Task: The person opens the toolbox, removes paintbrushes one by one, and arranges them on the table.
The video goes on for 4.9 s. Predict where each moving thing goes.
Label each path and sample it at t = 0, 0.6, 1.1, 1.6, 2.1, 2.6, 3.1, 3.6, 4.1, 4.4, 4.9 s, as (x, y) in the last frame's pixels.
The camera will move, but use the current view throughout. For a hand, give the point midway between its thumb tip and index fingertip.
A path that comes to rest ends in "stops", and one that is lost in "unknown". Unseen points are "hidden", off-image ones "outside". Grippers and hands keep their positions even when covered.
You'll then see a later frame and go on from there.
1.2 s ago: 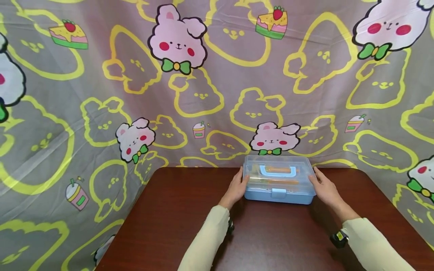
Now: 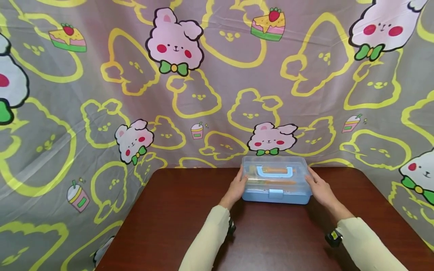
blue plastic toolbox with clear lid: (276, 181) (274, 183) (272, 185) (268, 187) (265, 189) (261, 192) (258, 195) (254, 197) stops
left hand: (244, 170) (244, 173) (240, 175) (237, 179) (234, 182) (229, 185) (226, 188) (221, 192) (219, 193) stops
right hand: (308, 171) (307, 173) (305, 175) (301, 178) (298, 180) (294, 182) (291, 185) (287, 187) stops

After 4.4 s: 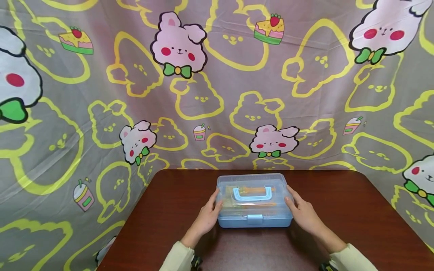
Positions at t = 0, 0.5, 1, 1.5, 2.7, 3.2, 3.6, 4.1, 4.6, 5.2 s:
right hand: (287, 191) (286, 192) (287, 198) (278, 213) (263, 225) (261, 224) stops

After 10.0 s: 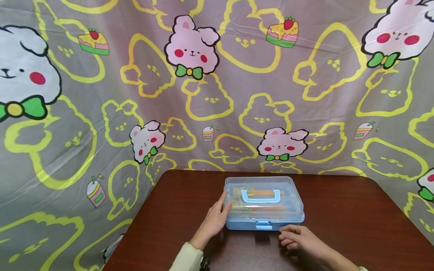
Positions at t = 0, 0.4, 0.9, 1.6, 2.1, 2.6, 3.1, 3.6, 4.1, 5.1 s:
left hand: (228, 196) (228, 196) (228, 196) (228, 197) (229, 201) (229, 201) (229, 199) (229, 197) (228, 197) (233, 209)
right hand: (280, 233) (296, 220) (303, 209) (298, 207) (297, 209) (297, 209) (297, 208) (297, 210) (300, 210) (300, 203)

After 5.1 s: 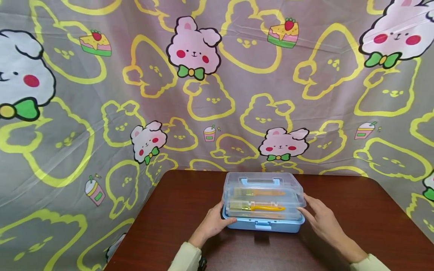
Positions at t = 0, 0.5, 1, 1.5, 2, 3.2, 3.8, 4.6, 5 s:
right hand: (302, 203) (301, 198) (300, 192) (300, 189) (300, 185) (302, 169) (300, 168) (295, 173) (295, 173)

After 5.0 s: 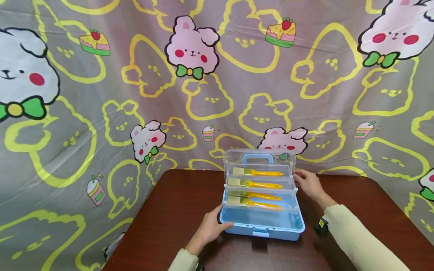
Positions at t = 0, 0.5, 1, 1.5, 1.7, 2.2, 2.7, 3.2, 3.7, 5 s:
right hand: (294, 173) (294, 176) (293, 177) (292, 181) (291, 183) (291, 184) (291, 184) (296, 185) (290, 183) (271, 187)

